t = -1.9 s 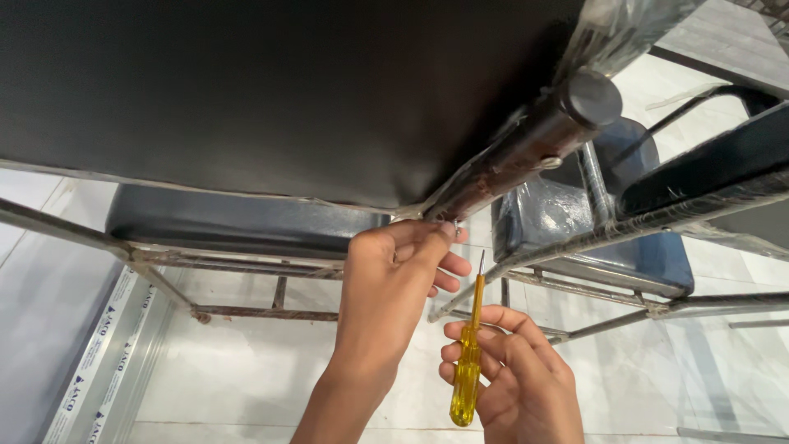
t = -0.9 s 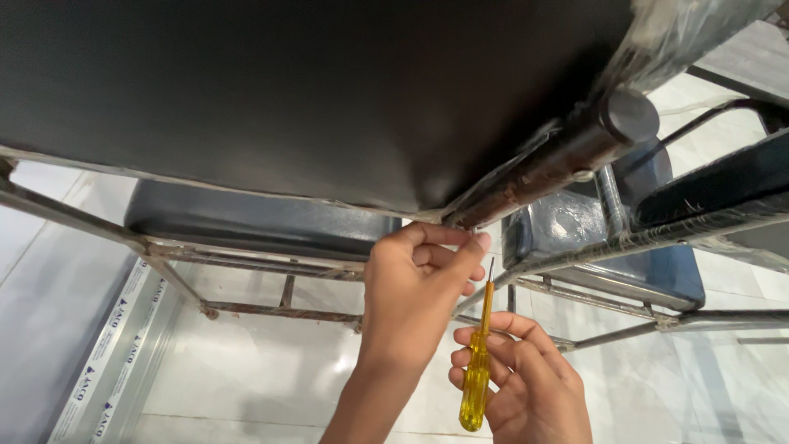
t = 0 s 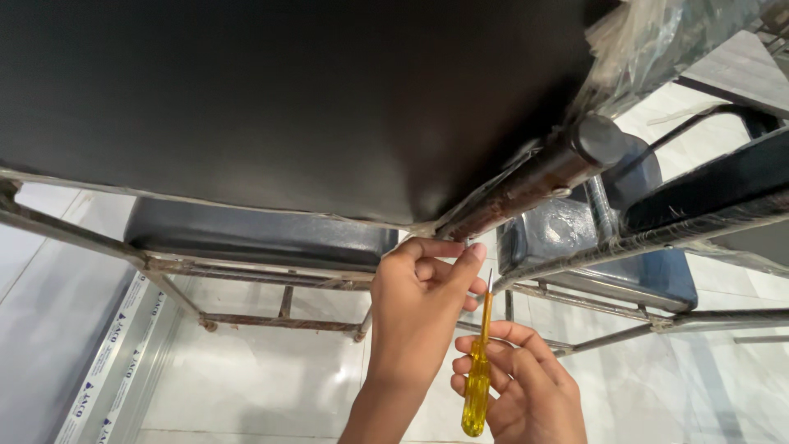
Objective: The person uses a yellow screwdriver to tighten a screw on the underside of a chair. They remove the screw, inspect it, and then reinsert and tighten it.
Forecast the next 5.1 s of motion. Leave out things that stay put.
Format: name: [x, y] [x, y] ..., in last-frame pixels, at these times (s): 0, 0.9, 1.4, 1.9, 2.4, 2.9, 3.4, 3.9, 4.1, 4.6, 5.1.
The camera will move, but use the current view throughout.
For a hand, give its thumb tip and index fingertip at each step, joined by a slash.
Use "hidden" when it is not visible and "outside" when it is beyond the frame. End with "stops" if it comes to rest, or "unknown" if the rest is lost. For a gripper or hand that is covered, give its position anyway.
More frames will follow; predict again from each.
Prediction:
silver screw: [470, 243] [466, 241] [459, 246] [463, 245] [464, 246] [460, 246] [466, 252] [463, 247] [461, 249] [480, 260] [493, 269]
left hand: [479, 247]/[467, 253] [474, 244]/[472, 263] [453, 253]/[472, 277] [454, 256]/[478, 276] [470, 258]/[483, 271] [453, 253]/[478, 269] [463, 264]/[484, 271] [466, 261]/[487, 274] [463, 261]/[488, 274] [488, 277]/[482, 280] [498, 283]/[486, 276]
right hand: [503, 349]/[491, 331] [502, 351]/[491, 332] [499, 352]/[490, 333] [503, 346]/[491, 332] [504, 350]/[490, 330] [501, 350]/[488, 329] [502, 351]/[488, 331] [505, 351]/[492, 330] [509, 351]/[493, 330] [518, 346]/[497, 330] [521, 354]/[505, 330]

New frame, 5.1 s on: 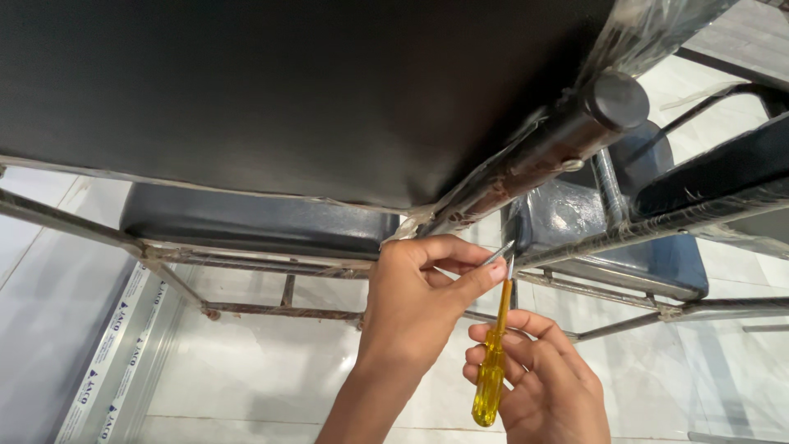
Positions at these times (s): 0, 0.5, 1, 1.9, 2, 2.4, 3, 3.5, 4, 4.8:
yellow screwdriver: [496, 350] [508, 354] [534, 366] [533, 359] [533, 358] [544, 361] [548, 365] [576, 364] [549, 295] [547, 298]
silver screw: [497, 255] [484, 251] [504, 291] [508, 298] [510, 299] [516, 308] [530, 301] [535, 281] [546, 286] [537, 293]
left hand: [502, 270]/[489, 263] [502, 269]/[483, 250] [486, 286]/[496, 280] [461, 260]/[474, 251] [449, 269]/[475, 238] [499, 317]/[548, 298] [513, 300]/[521, 309] [519, 282]/[530, 295] [529, 283]/[550, 289] [524, 283]/[549, 294]
right hand: [525, 344]/[509, 319] [534, 341]/[515, 324] [531, 312]/[522, 310] [528, 315]/[521, 299] [531, 312]/[518, 304] [550, 306]/[530, 321] [552, 322]/[527, 330] [548, 311]/[530, 359] [560, 306]/[507, 363] [557, 315]/[518, 368]

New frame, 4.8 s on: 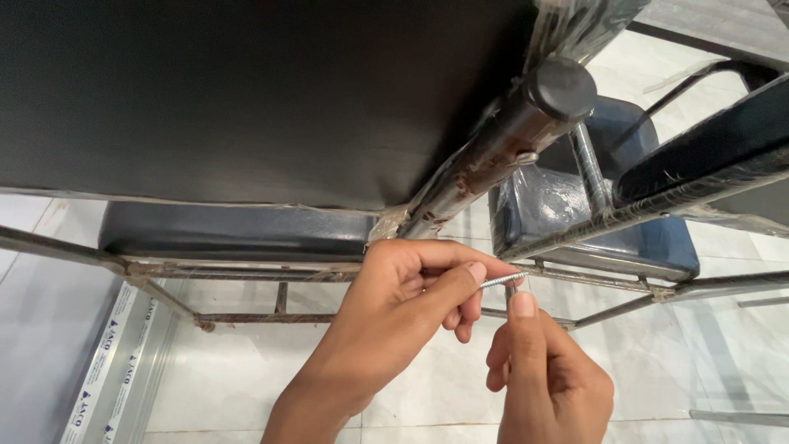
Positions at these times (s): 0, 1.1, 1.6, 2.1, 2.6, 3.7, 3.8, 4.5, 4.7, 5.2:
silver screw: [498, 281] [516, 291] [509, 272] [511, 272] [510, 273] [511, 280] [511, 280] [510, 275] stops
left hand: [484, 273]/[511, 282] [506, 302]/[517, 294] [496, 277]/[511, 271] stops
right hand: [526, 303]/[492, 359] [536, 299]/[488, 322] [517, 305]/[478, 344] [518, 305]/[474, 327] [520, 301]/[474, 312] [522, 301]/[475, 308] stops

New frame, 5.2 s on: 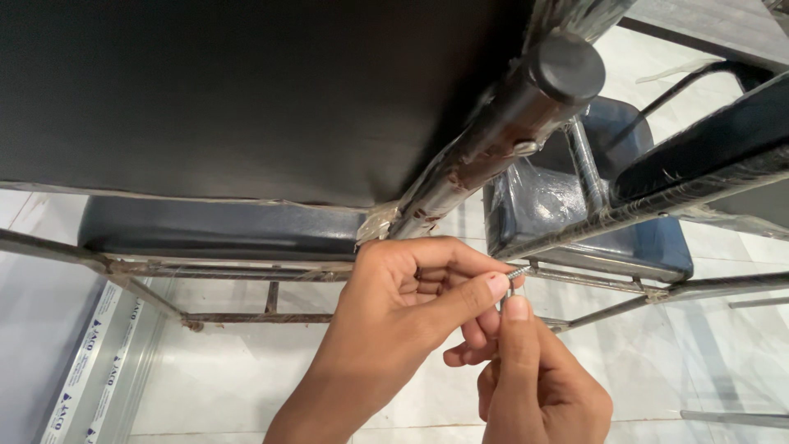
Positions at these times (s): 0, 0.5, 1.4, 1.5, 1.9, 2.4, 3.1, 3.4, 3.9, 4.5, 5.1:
yellow screwdriver: [512, 290] [507, 293] [509, 290] [509, 290] [510, 289] [514, 288] [511, 288] [515, 292] [519, 294] [500, 387] [504, 314]
silver screw: [512, 275] [508, 279] [498, 274] [498, 273] [496, 274] [500, 279] [500, 279] [504, 281] [475, 266] [477, 273] [481, 264]
left hand: [495, 289]/[512, 286] [491, 278]/[515, 291] [482, 265]/[505, 301] [480, 264]/[502, 304] [479, 264]/[505, 300] [485, 270]/[515, 295] [489, 282]/[509, 295] [489, 288]/[508, 287] [470, 252]/[490, 278] [470, 242]/[496, 291] [474, 235]/[505, 271]
right hand: [516, 307]/[477, 311] [515, 305]/[477, 308] [516, 307]/[486, 295] [513, 307]/[486, 293] [517, 310]/[484, 299] [522, 305]/[477, 346] [518, 305]/[477, 315] [521, 307]/[472, 323] [527, 313]/[481, 313] [521, 313]/[504, 287] [518, 330]/[510, 290]

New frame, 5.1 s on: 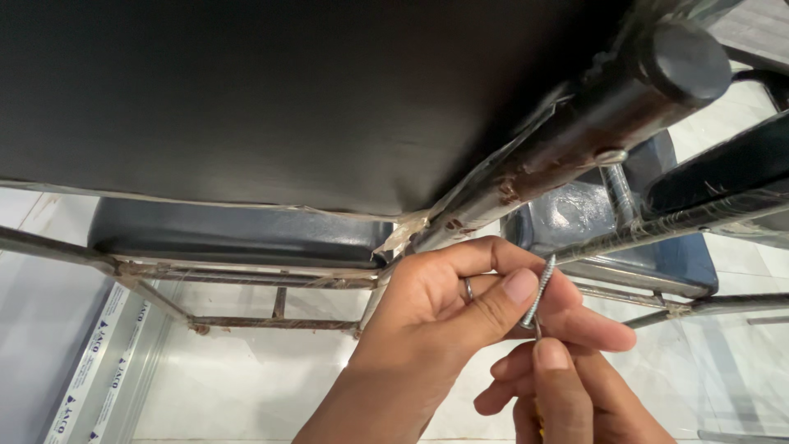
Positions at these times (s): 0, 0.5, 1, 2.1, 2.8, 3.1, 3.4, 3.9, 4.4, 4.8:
yellow screwdriver: [539, 333] [533, 336] hidden [541, 316] [522, 419] stops
silver screw: [539, 291] [537, 293] [531, 297] [519, 263] [566, 285] [568, 288] [565, 289] [562, 293] [566, 294] [560, 300]
left hand: [532, 259]/[565, 299] [528, 270]/[558, 302] [529, 273]/[525, 293] [512, 258]/[511, 255] [565, 283]/[543, 285] [566, 287]/[543, 289] [564, 291]/[543, 292] [553, 296]/[549, 287] [555, 302]/[566, 283] [560, 290]/[573, 287]
right hand: [556, 352]/[544, 306] [547, 346]/[519, 366] [542, 354]/[518, 374] [533, 346]/[536, 348] [549, 354]/[542, 355] [557, 351]/[544, 355] [557, 349]/[543, 356] [554, 345]/[540, 353] [550, 346]/[533, 354] [545, 342]/[537, 349]

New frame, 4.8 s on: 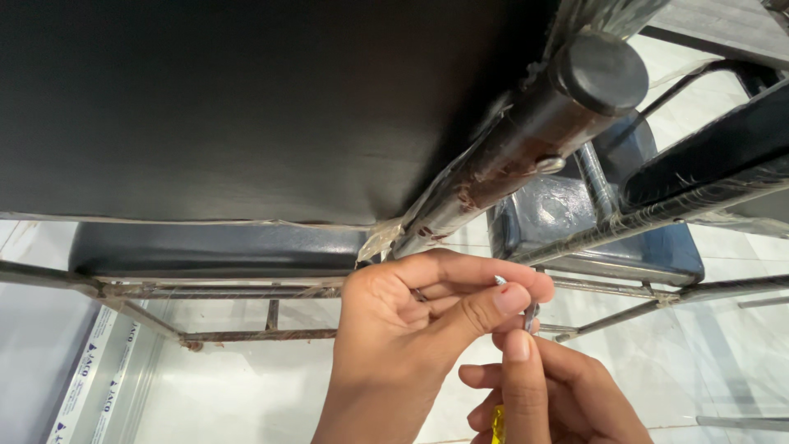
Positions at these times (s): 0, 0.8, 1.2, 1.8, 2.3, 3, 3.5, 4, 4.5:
yellow screwdriver: [499, 421] [505, 398] [503, 359] [516, 378] [505, 377] [507, 391] [502, 384] [499, 375] [504, 374]
silver screw: [518, 296] [444, 268] [455, 283] [478, 264] [483, 275] [484, 271] [469, 267] [458, 268] [454, 272]
left hand: [516, 286]/[531, 283] [456, 256]/[447, 257] [458, 260]/[466, 263] [456, 258]/[453, 255] [481, 263]/[430, 250] [438, 241]/[422, 239] [429, 242]/[424, 238] [420, 244]/[417, 236] [408, 266]/[398, 227]
right hand: [518, 338]/[512, 346] [521, 334]/[498, 351] [460, 292]/[466, 287] [484, 294]/[485, 287] [489, 294]/[484, 290] [494, 300]/[485, 301] [482, 293]/[470, 301] [467, 296]/[461, 295] [466, 302]/[472, 294]

